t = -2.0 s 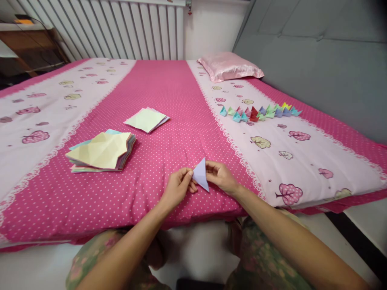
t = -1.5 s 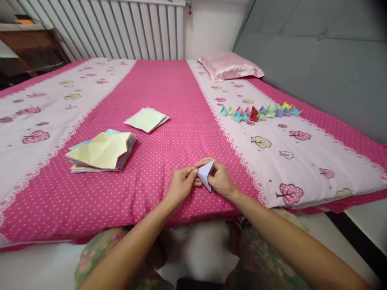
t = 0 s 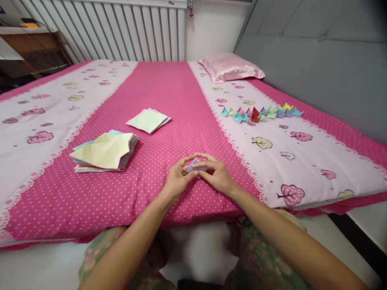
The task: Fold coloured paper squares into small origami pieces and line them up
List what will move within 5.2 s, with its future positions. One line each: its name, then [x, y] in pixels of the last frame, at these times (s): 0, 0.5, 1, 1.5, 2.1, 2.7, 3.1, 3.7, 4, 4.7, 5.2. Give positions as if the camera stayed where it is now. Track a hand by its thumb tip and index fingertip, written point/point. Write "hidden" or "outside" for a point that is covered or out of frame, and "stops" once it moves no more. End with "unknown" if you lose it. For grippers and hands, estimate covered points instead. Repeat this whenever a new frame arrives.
purple origami paper: [196, 167] [199, 176] [201, 175] [202, 173] [200, 169] [195, 172] [195, 174] [201, 170] [201, 170] [200, 173] [198, 171]
left hand: [202, 171]/[196, 157] [202, 169]/[200, 171] [208, 180]/[204, 177] [210, 185]/[206, 177] [205, 172]/[203, 171] [195, 166]/[196, 170] [196, 168]/[196, 173] [203, 175]/[205, 167] [202, 168]/[205, 165] [202, 168]/[200, 174] [200, 168]/[199, 168]
right hand: [197, 171]/[194, 167] [199, 168]/[198, 165] [202, 164]/[202, 166] [203, 163]/[203, 164] [202, 168]/[202, 157] [200, 189]/[194, 171] [200, 181]/[193, 174] [200, 171]/[199, 171] [203, 167]/[200, 167] [200, 172]/[202, 162] [204, 169]/[203, 158]

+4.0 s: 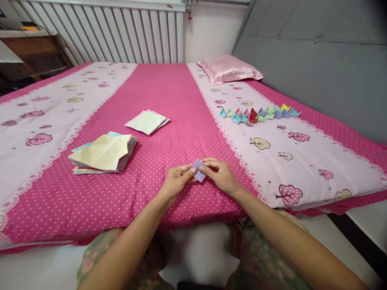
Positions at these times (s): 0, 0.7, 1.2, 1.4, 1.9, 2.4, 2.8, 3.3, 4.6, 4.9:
left hand: [200, 169]/[203, 166] [200, 169]/[198, 175] [198, 169]/[197, 169] [196, 168]/[195, 168] [201, 176]/[197, 176] [199, 171]/[196, 177] [203, 179]/[199, 182] [189, 171]/[192, 169] [188, 173]/[187, 178] [188, 174]/[189, 173]
right hand: [201, 168]/[198, 168] [198, 173]/[200, 162] [202, 170]/[201, 159] [205, 167]/[203, 156] [198, 174]/[200, 171] [198, 176]/[203, 173] [199, 172]/[200, 171] [202, 169]/[202, 167] [199, 171]/[202, 174] [198, 171]/[202, 173]

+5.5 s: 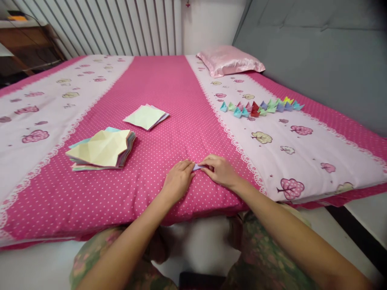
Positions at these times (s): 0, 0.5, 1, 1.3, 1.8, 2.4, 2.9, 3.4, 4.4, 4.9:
left hand: [194, 173]/[196, 165] [194, 167]/[196, 172] [199, 174]/[198, 176] [197, 174]/[198, 177] [193, 169]/[196, 171] [196, 173]/[199, 174] [192, 171]/[195, 166] [196, 174]/[198, 167] [198, 169]/[202, 167] [203, 173]/[200, 164]
right hand: [202, 168]/[198, 166] [200, 167]/[197, 165] [199, 171]/[200, 171] [200, 172]/[199, 173] [204, 164]/[202, 164] [202, 169]/[200, 171] [202, 162]/[198, 157] [203, 161]/[196, 157] [199, 166]/[201, 164] [200, 169]/[198, 166]

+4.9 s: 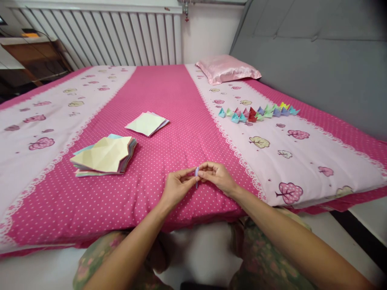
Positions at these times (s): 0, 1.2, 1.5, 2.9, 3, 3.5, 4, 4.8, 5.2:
left hand: [201, 178]/[199, 169] [198, 177]/[195, 166] [200, 177]/[197, 166] [195, 178]/[195, 166] [196, 177]/[194, 165] [191, 178]/[197, 167] [199, 174]/[194, 159] [196, 173]/[192, 155] [197, 172]/[197, 169]
right hand: [198, 174]/[197, 171] [203, 177]/[195, 173] [197, 178]/[196, 174] [200, 178]/[194, 169] [201, 176]/[196, 170] [197, 179]/[192, 173] [199, 177]/[190, 175] [197, 177]/[194, 174] [198, 174]/[196, 167]

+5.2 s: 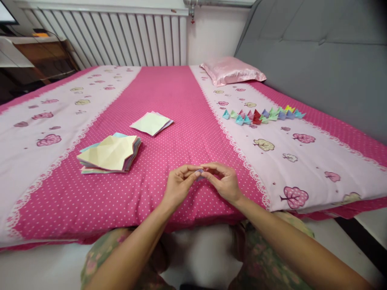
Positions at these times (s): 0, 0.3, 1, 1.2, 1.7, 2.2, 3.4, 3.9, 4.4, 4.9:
purple origami paper: [200, 173] [199, 173] [198, 177] [198, 178] [198, 180] [192, 189] stops
left hand: [202, 173]/[202, 170] [201, 171]/[201, 169] [197, 175]/[200, 176] [196, 178]/[200, 178] [194, 178]/[197, 177] [184, 180]/[187, 181] [187, 193]/[196, 190] [186, 188]/[190, 185] [186, 187]/[192, 186] [188, 190]/[192, 189]
right hand: [203, 175]/[201, 167] [200, 176]/[198, 166] [199, 180]/[198, 176] [200, 181]/[199, 179] [201, 187]/[201, 186] [198, 197]/[202, 197] [193, 200]/[189, 197] [196, 197]/[193, 193] [197, 199]/[193, 195] [197, 198]/[192, 196]

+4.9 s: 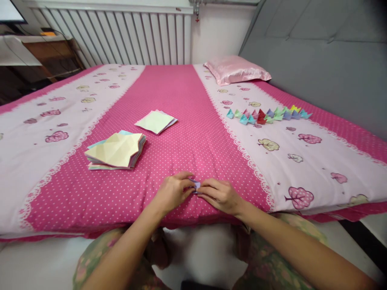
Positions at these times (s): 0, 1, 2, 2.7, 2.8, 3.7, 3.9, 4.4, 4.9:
purple origami paper: [197, 187] [197, 190] [196, 189] [194, 188] [193, 189] [236, 124] [237, 116] [232, 116] [232, 115]
left hand: [193, 187]/[197, 186] [193, 186]/[195, 185] [191, 186]/[192, 185] [187, 185]/[194, 183] [183, 183]/[190, 181] [197, 133]/[202, 134] [194, 128]/[198, 128] [189, 133]/[194, 132] [189, 133]/[195, 132]
right hand: [201, 196]/[197, 193] [198, 189]/[196, 189] [197, 187]/[197, 190] [202, 189]/[198, 185] [202, 195]/[199, 186] [239, 131]/[238, 132] [241, 120]/[239, 120] [235, 119]/[234, 118] [238, 116]/[242, 110]

